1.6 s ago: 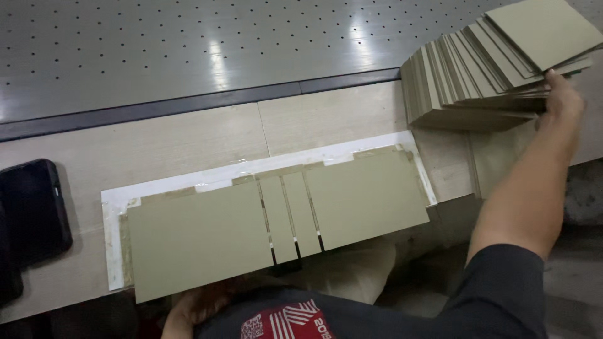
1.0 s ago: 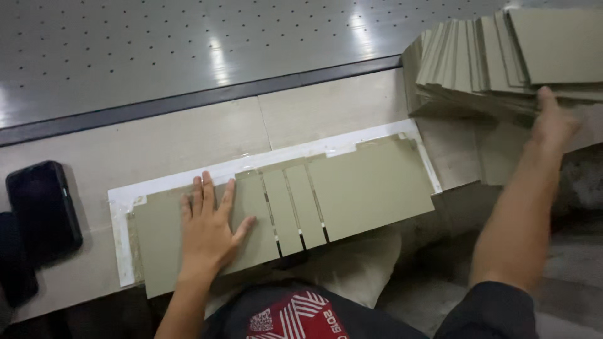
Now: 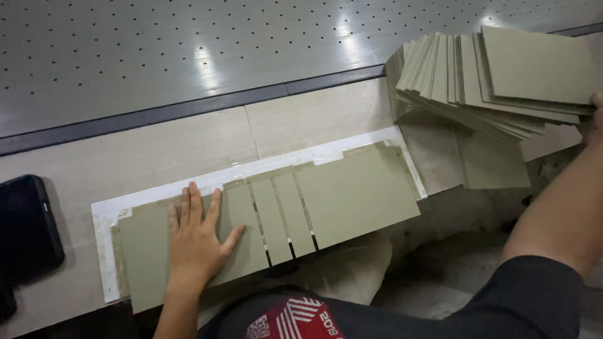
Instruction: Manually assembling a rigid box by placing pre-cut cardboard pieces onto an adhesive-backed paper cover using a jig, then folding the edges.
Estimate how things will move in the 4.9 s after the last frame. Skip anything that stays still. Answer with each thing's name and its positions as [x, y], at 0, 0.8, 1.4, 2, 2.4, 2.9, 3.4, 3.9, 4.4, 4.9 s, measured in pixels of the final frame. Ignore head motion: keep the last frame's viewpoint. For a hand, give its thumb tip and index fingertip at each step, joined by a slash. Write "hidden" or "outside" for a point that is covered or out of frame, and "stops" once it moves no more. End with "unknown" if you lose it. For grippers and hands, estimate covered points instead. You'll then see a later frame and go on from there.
fanned bunch of grey cardboard sheets: [509, 75] [487, 79] [481, 87] [488, 100] [596, 103] [600, 113] [570, 109] stops
thick squared stack of grey cardboard sheets: [419, 108] [419, 108] [419, 108] [419, 108] [419, 108] [419, 108] [419, 108] [419, 108] [451, 83] [450, 90]
right hand: [596, 84]/[593, 104] [542, 105]/[523, 113] [513, 127]/[504, 128] [497, 131]/[482, 125] outside/[591, 152] outside/[591, 144] [572, 142]/[557, 164] [551, 98]/[550, 97] [495, 94]/[498, 114] [494, 93]/[493, 115]

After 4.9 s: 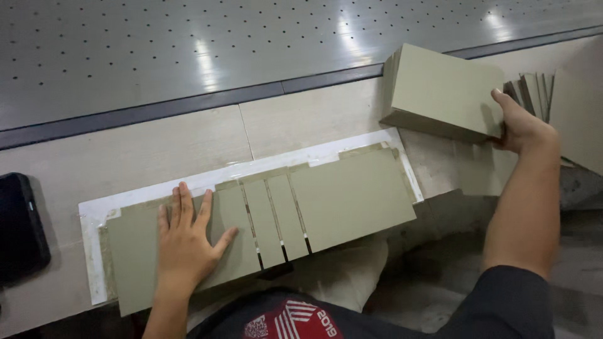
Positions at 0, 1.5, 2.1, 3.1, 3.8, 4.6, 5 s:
thick squared stack of grey cardboard sheets: [445, 94] [416, 105] [504, 133] [468, 140] stops
left hand: [236, 236]/[208, 195] [238, 235]/[210, 195] [234, 236]/[207, 195] [235, 234]/[202, 195] [234, 233]/[201, 190] [137, 227]/[149, 194] [198, 236]/[173, 188]
right hand: [492, 96]/[490, 118] [455, 129]/[441, 135] [534, 175]/[517, 167] [529, 183]/[555, 187] [301, 197]/[323, 152] [408, 179]/[388, 162] [411, 178]/[396, 161]

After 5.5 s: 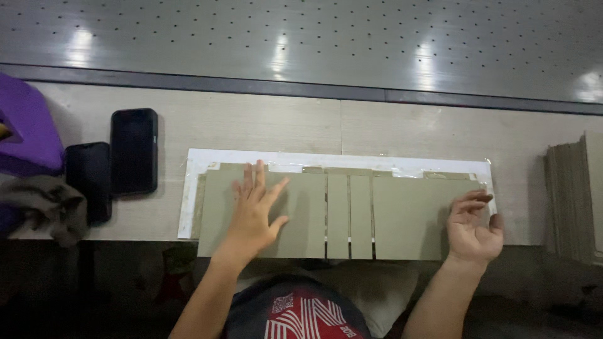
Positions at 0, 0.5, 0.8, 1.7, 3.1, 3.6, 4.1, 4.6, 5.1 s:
left hand: [287, 224]/[288, 184] [286, 227]/[260, 188] stops
right hand: [498, 218]/[490, 198] [386, 211]/[415, 192] stops

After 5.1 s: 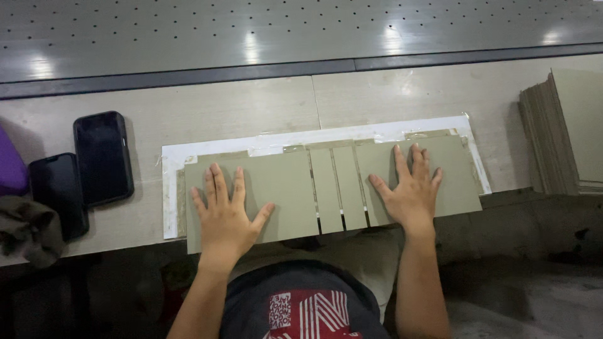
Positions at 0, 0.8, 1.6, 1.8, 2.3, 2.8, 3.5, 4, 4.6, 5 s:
right hand: [370, 177]/[398, 154] [369, 177]/[398, 153] [370, 178]/[397, 154] [370, 178]/[398, 154] [371, 177]/[397, 154] [370, 178]/[397, 154] [369, 177]/[398, 154] [369, 178]/[398, 155] [381, 178]/[404, 154] [387, 184]/[399, 163]

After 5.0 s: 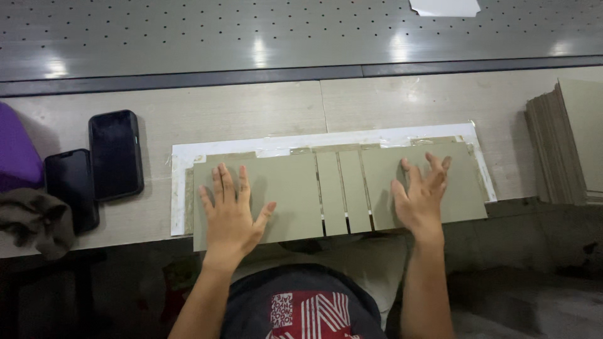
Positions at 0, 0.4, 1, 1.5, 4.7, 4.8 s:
red cover paper with white back: [445, 8] [445, 8] [445, 8] outside [387, 155] [369, 172]
left hand: [276, 205]/[243, 172] [275, 210]/[246, 175] [275, 215]/[244, 173] [276, 223]/[240, 179] [132, 149]/[117, 154] [154, 160]/[143, 164]
right hand: [393, 187]/[405, 167] [393, 193]/[403, 167] [394, 192]/[405, 182] [354, 22]/[361, 5] outside/[584, 128] [559, 139]/[551, 131]

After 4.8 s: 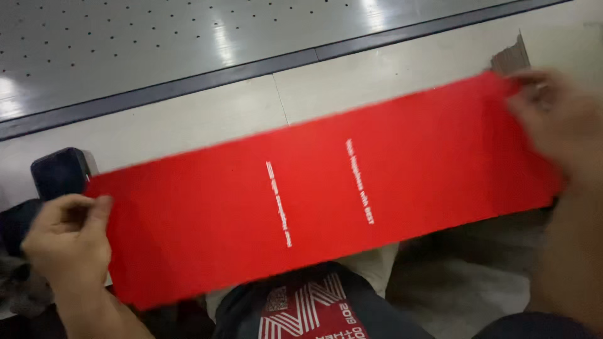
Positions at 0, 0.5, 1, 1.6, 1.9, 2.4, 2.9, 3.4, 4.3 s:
red cover paper with white back: [320, 191] [316, 201] [316, 194] [315, 192] [316, 191] [312, 193] [312, 197] [309, 199] [314, 201]
left hand: [107, 202]/[96, 210] [150, 225]/[141, 209] [148, 222]/[144, 224] [145, 217]/[143, 208] [148, 216]/[147, 209] [152, 211]/[150, 207] [157, 217]/[161, 204] [156, 219]/[165, 203] [162, 220]/[168, 204]
right hand: [520, 101]/[512, 92] [456, 144]/[446, 132] [447, 137]/[434, 128] [443, 138]/[432, 128] [444, 138]/[433, 128] [449, 140]/[439, 128] [458, 138]/[447, 128] [452, 141]/[442, 131] [459, 138]/[451, 129]

